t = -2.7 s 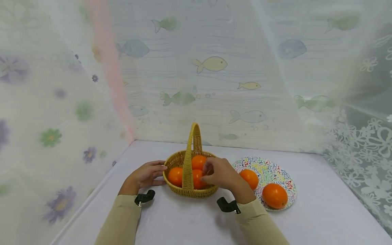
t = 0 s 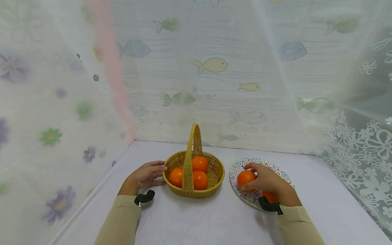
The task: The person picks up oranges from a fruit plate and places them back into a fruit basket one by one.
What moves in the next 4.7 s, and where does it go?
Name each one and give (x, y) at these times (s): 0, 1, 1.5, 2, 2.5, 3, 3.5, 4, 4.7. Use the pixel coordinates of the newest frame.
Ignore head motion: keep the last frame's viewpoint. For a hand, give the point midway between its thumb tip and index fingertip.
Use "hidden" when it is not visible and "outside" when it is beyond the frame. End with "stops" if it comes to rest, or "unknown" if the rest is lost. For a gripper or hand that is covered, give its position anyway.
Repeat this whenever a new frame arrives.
orange: (247, 180) (247, 180) (247, 177) (246, 172) (243, 172) (239, 169) (235, 164) (229, 161) (218, 163)
right hand: (241, 178) (242, 178) (243, 177) (242, 173) (237, 173) (232, 169) (227, 160) (222, 159) (213, 163)

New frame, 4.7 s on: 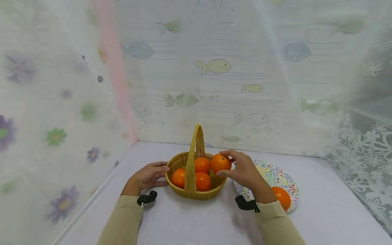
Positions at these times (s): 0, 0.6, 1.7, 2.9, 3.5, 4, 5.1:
orange: (221, 164) (216, 169) (213, 174) stops
right hand: (216, 164) (212, 168) (208, 173) (210, 173) (209, 172) (214, 170) (252, 182)

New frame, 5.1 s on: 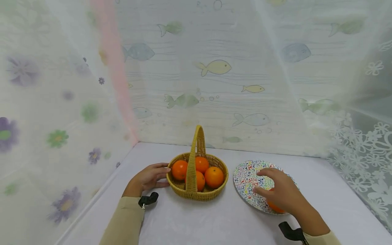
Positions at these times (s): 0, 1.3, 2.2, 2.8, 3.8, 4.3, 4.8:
orange: (277, 201) (278, 198) (274, 190) (268, 181) (250, 164) (238, 161) (225, 158)
right hand: (253, 182) (270, 198) (268, 189) (262, 178) (245, 163) (233, 158) (221, 156)

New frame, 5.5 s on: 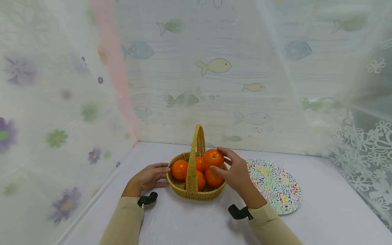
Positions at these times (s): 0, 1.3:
orange: (213, 159) (204, 162)

